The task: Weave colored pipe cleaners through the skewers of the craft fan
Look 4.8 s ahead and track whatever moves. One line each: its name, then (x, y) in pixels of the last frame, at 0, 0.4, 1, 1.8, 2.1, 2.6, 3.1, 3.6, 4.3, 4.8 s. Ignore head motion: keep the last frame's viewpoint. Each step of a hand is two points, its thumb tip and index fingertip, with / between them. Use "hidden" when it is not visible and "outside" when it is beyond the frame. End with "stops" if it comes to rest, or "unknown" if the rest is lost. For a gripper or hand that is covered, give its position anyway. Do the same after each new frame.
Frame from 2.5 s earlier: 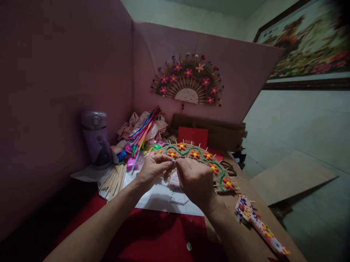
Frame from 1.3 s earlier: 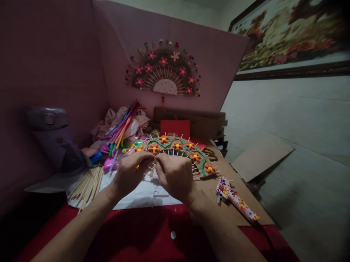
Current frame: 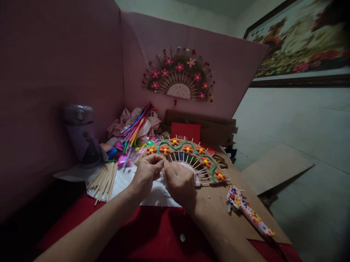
right hand: (165, 168)/(163, 163) (171, 166)/(167, 165) (168, 166)/(164, 164) (168, 167)/(164, 167) (170, 165)/(166, 165) (171, 166)/(165, 163) (173, 164)/(170, 164) (169, 167)/(164, 168) (172, 165)/(168, 165) (171, 166)/(167, 166)

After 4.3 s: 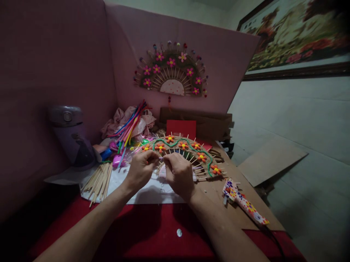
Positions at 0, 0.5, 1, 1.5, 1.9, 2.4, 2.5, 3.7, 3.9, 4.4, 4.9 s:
right hand: (166, 162)/(162, 162) (166, 163)/(162, 163) (165, 163)/(161, 164) (166, 163)/(162, 164) (164, 163)/(161, 165) (165, 162)/(162, 164) (166, 162)/(162, 163) (166, 162)/(162, 164) (164, 164)/(160, 166) (165, 160)/(163, 163) (160, 169)/(157, 172)

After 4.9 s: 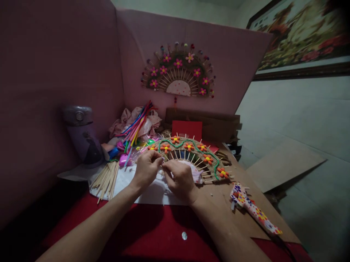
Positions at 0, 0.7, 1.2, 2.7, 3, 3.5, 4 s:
left hand: (164, 160)/(162, 162) (166, 158)/(162, 161) (168, 157)/(165, 158) (164, 161)/(163, 162) (168, 154)/(165, 156) (167, 155)/(164, 159) (166, 161)/(167, 162)
right hand: (165, 170)/(163, 172) (165, 167)/(165, 173) (167, 161)/(165, 167) (167, 174)/(164, 174) (169, 162)/(166, 164) (172, 160)/(168, 163) (169, 167)/(169, 170)

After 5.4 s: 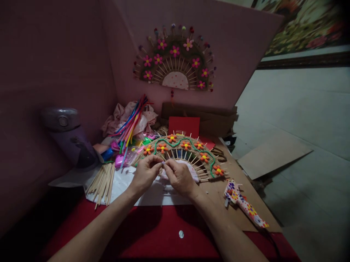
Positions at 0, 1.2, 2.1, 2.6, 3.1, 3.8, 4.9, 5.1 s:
small lavender pipe cleaner piece: (164, 163) (164, 162) (164, 162) (166, 161) (166, 162) (166, 161) (168, 169) (167, 166)
left hand: (164, 163)/(163, 163) (165, 161)/(163, 162) (166, 161)/(164, 162) (168, 162)/(167, 161) (169, 164)/(166, 164) (168, 161)/(165, 162) (171, 171)/(168, 172) (168, 166)/(165, 165)
right hand: (165, 166)/(165, 171) (167, 165)/(164, 169) (166, 164)/(165, 169) (168, 163)/(166, 168) (168, 164)/(167, 169) (169, 162)/(167, 166) (170, 163)/(171, 167) (170, 164)/(168, 169)

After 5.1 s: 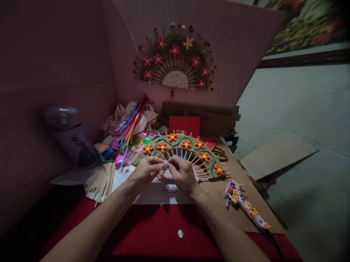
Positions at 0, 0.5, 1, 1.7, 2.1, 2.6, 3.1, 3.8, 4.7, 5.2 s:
left hand: (167, 165)/(165, 164) (166, 161)/(168, 160) (167, 162)/(168, 169) (170, 166)/(165, 172) (167, 162)/(163, 168) (165, 162)/(165, 165) (168, 164)/(167, 164) (165, 166)/(166, 169) (166, 166)/(166, 167) (169, 166)/(168, 166)
right hand: (169, 163)/(167, 168) (171, 163)/(167, 163) (170, 164)/(168, 163) (166, 170)/(164, 169) (168, 166)/(164, 169) (167, 165)/(167, 171) (167, 166)/(165, 169) (168, 167)/(167, 172) stops

